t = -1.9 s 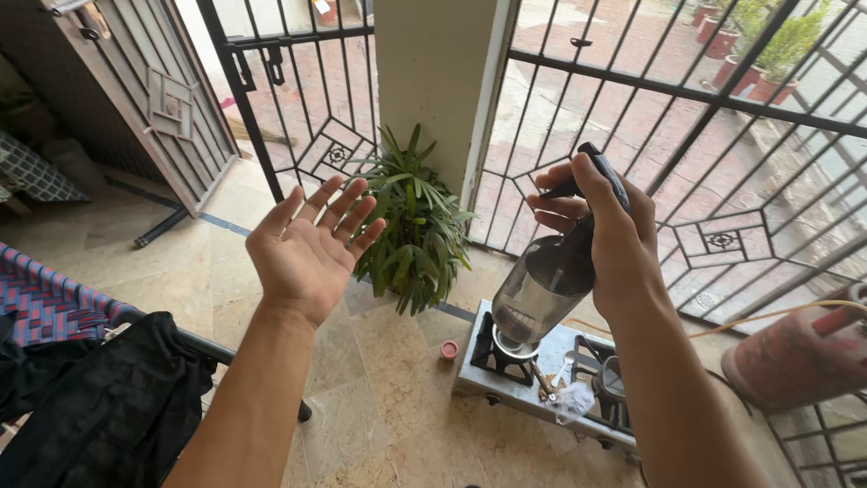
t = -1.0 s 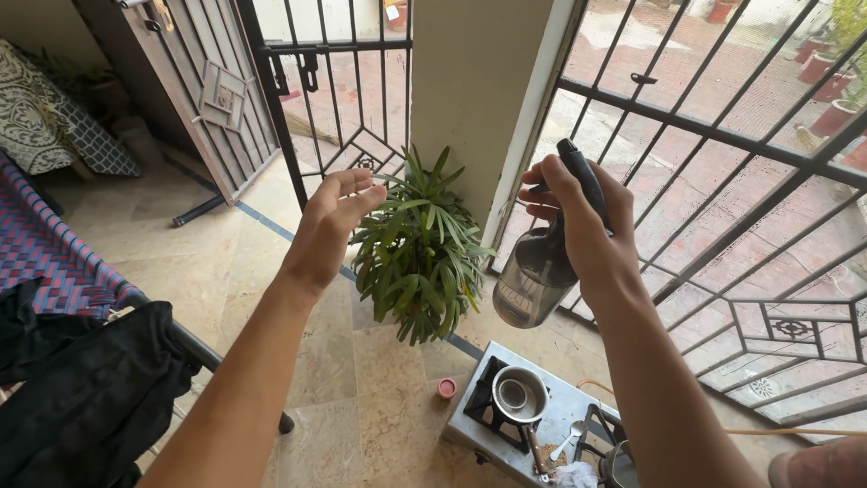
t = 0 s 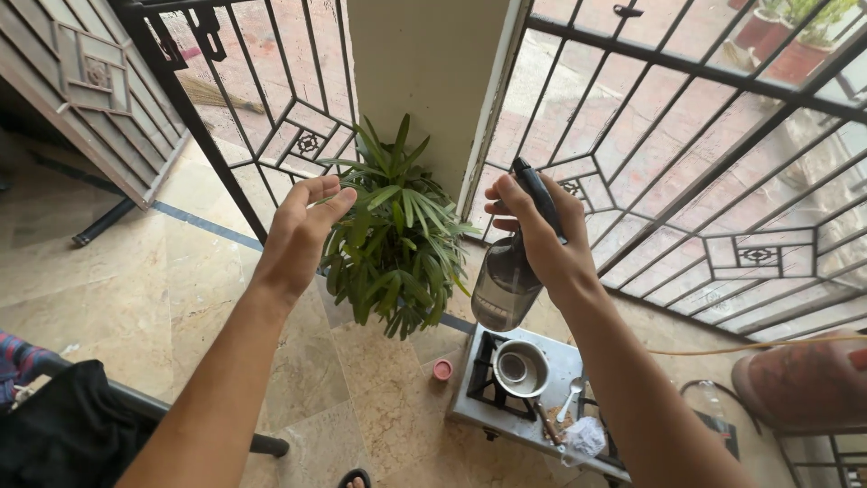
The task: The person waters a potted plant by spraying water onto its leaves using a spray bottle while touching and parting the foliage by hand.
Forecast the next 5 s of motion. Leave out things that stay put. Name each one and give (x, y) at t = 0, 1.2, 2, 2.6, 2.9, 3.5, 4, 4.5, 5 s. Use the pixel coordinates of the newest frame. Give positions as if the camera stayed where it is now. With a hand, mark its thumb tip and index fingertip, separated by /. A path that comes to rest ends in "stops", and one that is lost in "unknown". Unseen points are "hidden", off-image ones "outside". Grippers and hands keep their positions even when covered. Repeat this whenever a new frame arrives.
translucent spray bottle with black trigger head: (513, 258) (435, 251) (426, 255) (412, 280) (414, 285) (421, 282) (440, 278) stops
left hand: (347, 192)/(337, 179) (410, 201)/(384, 166) (360, 220)/(352, 214) (354, 201)/(348, 201) (356, 197)/(349, 195) (352, 195)/(342, 191) (354, 196)/(339, 190) (361, 194)/(344, 186) (369, 189)/(353, 179)
right hand: (509, 182)/(496, 191) (426, 212)/(428, 221) (411, 215)/(414, 227) (397, 231)/(400, 248) (393, 240)/(401, 254) (404, 237)/(408, 252) (424, 231)/(427, 248) stops

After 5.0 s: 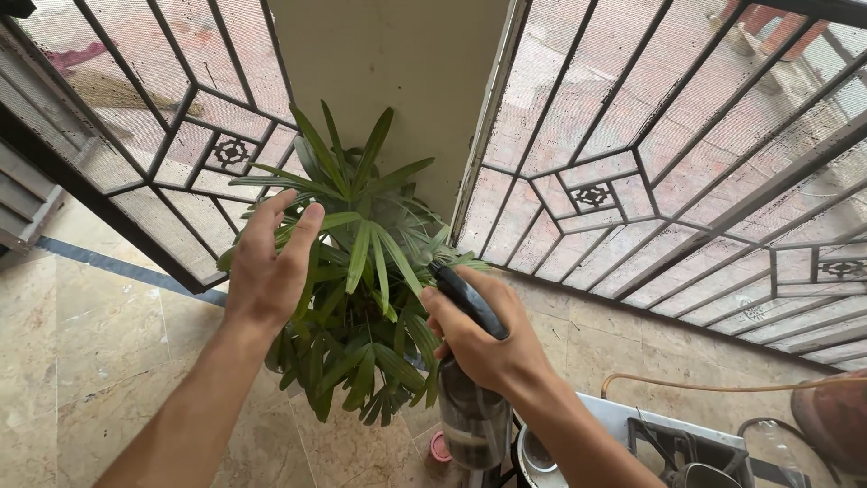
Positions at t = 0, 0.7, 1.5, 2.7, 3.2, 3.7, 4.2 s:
translucent spray bottle with black trigger head: (471, 375) (434, 400) (470, 431) outside outside (471, 446) (468, 409)
left hand: (314, 210)/(288, 191) (303, 234)/(276, 212) (308, 233)/(287, 215) (329, 351)/(315, 315) (347, 334)/(325, 299) (370, 316)/(349, 288) (377, 305)/(360, 282)
right hand: (427, 295)/(430, 306) (397, 322)/(407, 336) (442, 357)/(449, 376) (436, 445)/(441, 445) (452, 422)/(450, 428) (457, 381)/(454, 389) (450, 360)/(449, 366)

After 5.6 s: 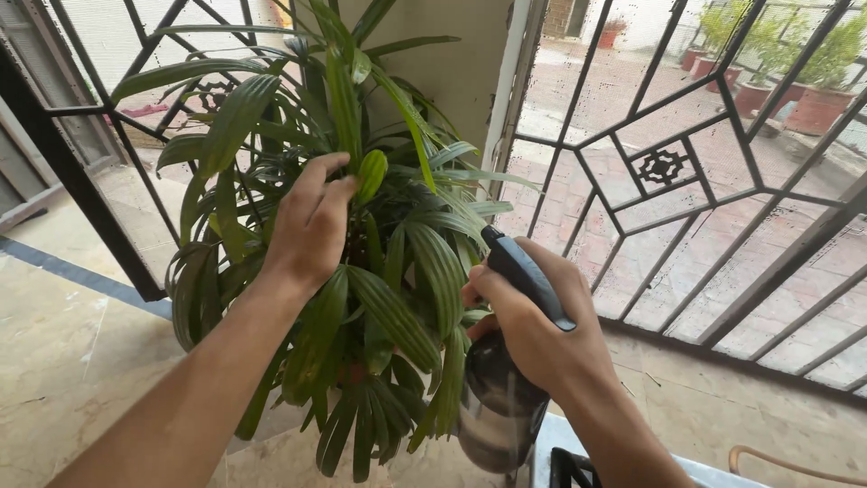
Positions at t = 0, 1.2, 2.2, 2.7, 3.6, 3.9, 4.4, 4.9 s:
translucent spray bottle with black trigger head: (504, 363) (479, 382) (444, 425) (453, 422) (487, 372) (486, 365) (481, 363) (481, 373)
left hand: (345, 179)/(341, 161) (368, 233)/(338, 211) (254, 217)/(243, 228) (224, 158)/(216, 155) (351, 146)/(333, 90) (389, 207)/(376, 156) (305, 290)/(304, 241) (261, 210)/(254, 175)
right hand: (479, 267)/(474, 280) (456, 289)/(456, 309) (407, 324)/(412, 342) (418, 306)/(433, 296) (445, 255)/(447, 275) (438, 243)/(466, 221) (427, 238)/(430, 254) (438, 246)/(452, 239)

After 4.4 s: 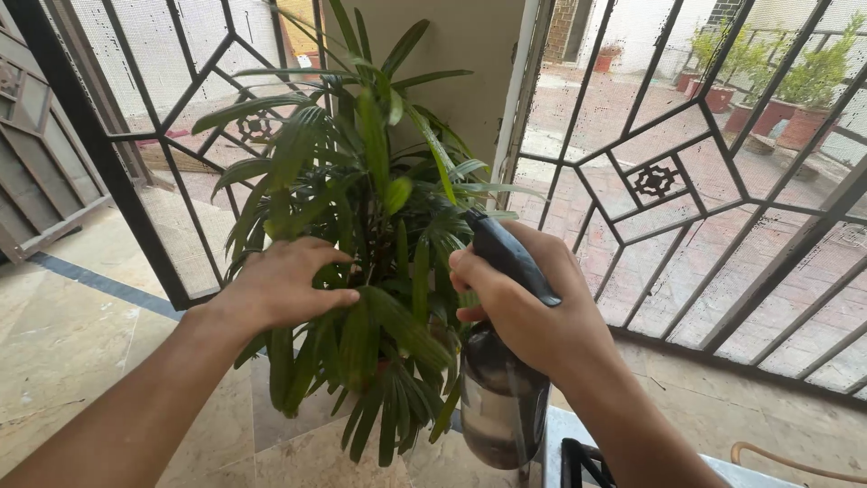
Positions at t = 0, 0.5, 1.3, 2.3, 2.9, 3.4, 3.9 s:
translucent spray bottle with black trigger head: (503, 350) (502, 361) (588, 380) (595, 394) (600, 392) (586, 380) (534, 392)
left hand: (344, 300)/(341, 259) (311, 232)/(304, 203) (464, 281)/(507, 194) (366, 246)/(379, 215) (365, 213)/(367, 197) (346, 147)/(359, 143) (299, 171)/(309, 160)
right hand: (458, 251)/(459, 264) (465, 258)/(475, 253) (560, 286)/(550, 288) (559, 299)/(564, 285) (560, 302)/(565, 289) (560, 287)/(578, 274) (499, 285)/(497, 297)

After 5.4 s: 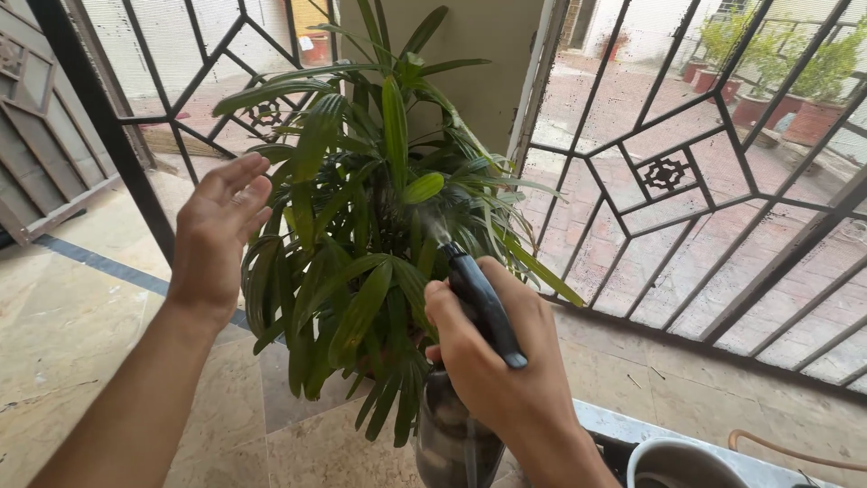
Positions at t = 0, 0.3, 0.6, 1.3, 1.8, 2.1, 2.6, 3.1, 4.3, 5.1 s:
translucent spray bottle with black trigger head: (463, 386) (505, 403) (534, 380) (568, 353) (568, 331) (561, 316) (620, 249) (640, 176) (639, 289) (595, 413)
left hand: (255, 178)/(260, 158) (313, 201)/(310, 174) (365, 207)/(357, 179) (384, 187)/(364, 168) (350, 152)/(328, 142) (367, 154)/(337, 137) (470, 121)/(410, 25) (466, 140)/(442, 96) (459, 254)/(484, 254) (382, 282)/(379, 269)
right hand: (434, 287)/(445, 310) (481, 290)/(481, 322) (513, 265)/(509, 265) (551, 234)/(541, 270) (548, 221)/(541, 247) (540, 207)/(533, 213) (558, 131)/(561, 164) (575, 52)/(577, 78) (603, 174)/(595, 192) (559, 330)/(549, 337)

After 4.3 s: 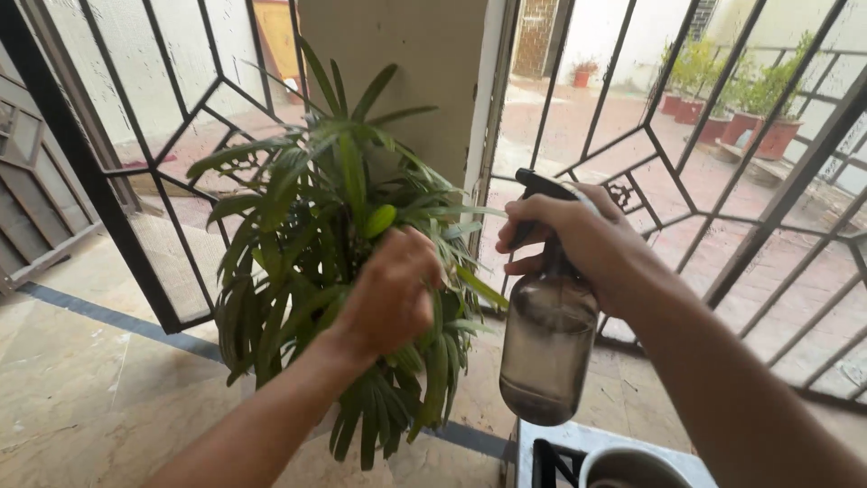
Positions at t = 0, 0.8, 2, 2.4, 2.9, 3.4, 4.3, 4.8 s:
translucent spray bottle with black trigger head: (553, 305) (537, 423) (500, 462) (501, 470) (501, 451) (460, 443) (440, 391) (442, 411)
left hand: (410, 283)/(430, 282) (354, 313)/(351, 301) (315, 258)/(324, 251) (335, 266)/(339, 276) (385, 396)/(371, 393) (427, 316)/(432, 308) (394, 320)/(402, 326) (383, 329)/(396, 342)
right hand: (514, 209)/(513, 223) (501, 347)/(497, 355) (479, 396)/(474, 404) (484, 404)/(476, 409) (477, 390)/(471, 391) (436, 396)/(428, 384) (418, 357)/(414, 339) (430, 377)/(430, 371)

